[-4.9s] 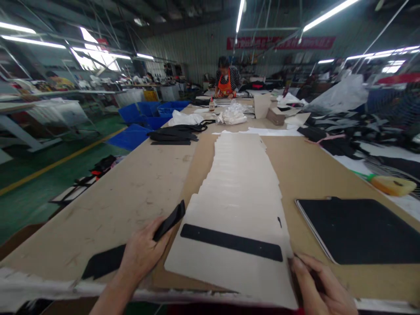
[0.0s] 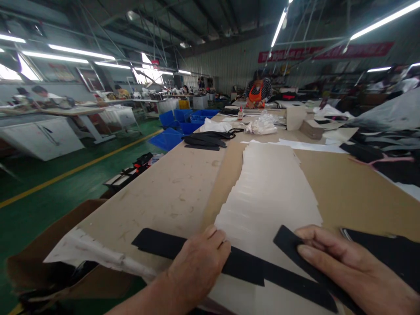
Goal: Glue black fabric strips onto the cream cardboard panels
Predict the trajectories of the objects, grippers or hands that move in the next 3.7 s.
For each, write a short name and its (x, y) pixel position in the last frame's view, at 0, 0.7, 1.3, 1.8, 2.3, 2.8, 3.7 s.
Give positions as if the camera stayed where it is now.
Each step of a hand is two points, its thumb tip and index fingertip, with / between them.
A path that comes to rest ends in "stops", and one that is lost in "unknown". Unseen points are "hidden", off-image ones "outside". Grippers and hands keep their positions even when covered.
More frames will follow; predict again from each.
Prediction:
bunch of black fabric strips: (197, 254) (202, 257) (201, 254) (192, 249) (191, 245) (187, 245) (190, 247)
black fabric strip: (315, 265) (260, 249) (262, 247) (265, 242) (265, 243) (262, 239) (259, 238)
left hand: (219, 255)/(226, 258) (220, 258)/(226, 254) (217, 262)/(227, 231) (210, 256)/(225, 231) (208, 252)/(226, 230) (206, 255)/(224, 231) (208, 249)/(230, 226)
right hand: (302, 250)/(291, 246) (228, 225)/(224, 225) (227, 224)/(223, 223) (309, 252)/(302, 251) (320, 262)/(318, 257) (319, 252)/(322, 255) (324, 265)/(305, 257)

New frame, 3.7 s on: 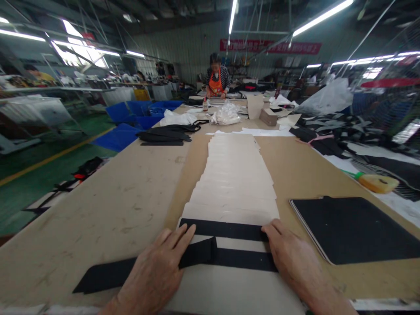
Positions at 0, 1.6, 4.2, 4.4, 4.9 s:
bunch of black fabric strips: (144, 266) (140, 258) (130, 260) (131, 261) (124, 285)
black fabric strip: (224, 230) (323, 203) stops
cream cardboard panel: (224, 267) (220, 262) (328, 218) stops
cream cardboard panel: hidden hidden (228, 250) (227, 250) (228, 270)
left hand: (169, 260)/(193, 227) (170, 251)/(188, 231) (172, 245)/(182, 230) (170, 248)/(183, 231) (151, 287)/(178, 256)
right hand: (277, 238)/(264, 236) (290, 302)/(289, 270) (327, 233)/(319, 219) (283, 281)/(277, 255) unknown

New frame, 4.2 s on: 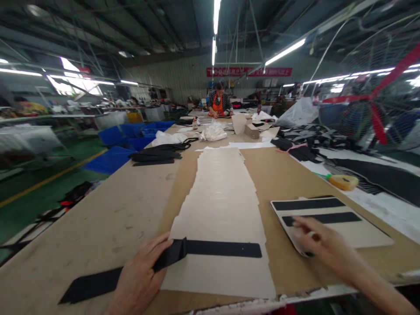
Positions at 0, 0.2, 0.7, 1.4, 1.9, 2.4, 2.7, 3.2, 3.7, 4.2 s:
bunch of black fabric strips: (121, 277) (122, 277) (115, 301) (186, 289) (200, 300) outside (144, 292) (145, 296) (145, 293) (131, 292)
black fabric strip: hidden hidden hidden hidden (216, 277) (266, 241) (216, 247) (208, 254) (212, 252) (217, 247)
cream cardboard panel: (217, 258) (216, 259) (219, 280) (215, 287) stops
left hand: (162, 260)/(172, 243) (160, 262)/(173, 244) (142, 303)/(168, 269) (204, 278)/outside (226, 291)/outside outside/(163, 311) (164, 281)/(176, 265) (166, 286)/(173, 275) (165, 290)/(175, 253) (158, 286)/(175, 251)
right hand: (299, 230)/(294, 218) (265, 279)/(260, 255) unknown

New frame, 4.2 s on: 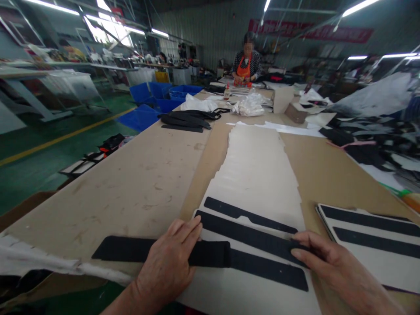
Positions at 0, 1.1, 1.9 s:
black fabric strip: (249, 236) (243, 230) (239, 229)
left hand: (185, 253)/(203, 225) (180, 253)/(202, 226) (198, 239)/(228, 224)
right hand: (294, 248)/(288, 244) (291, 236)/(294, 235) (287, 252)/(248, 227)

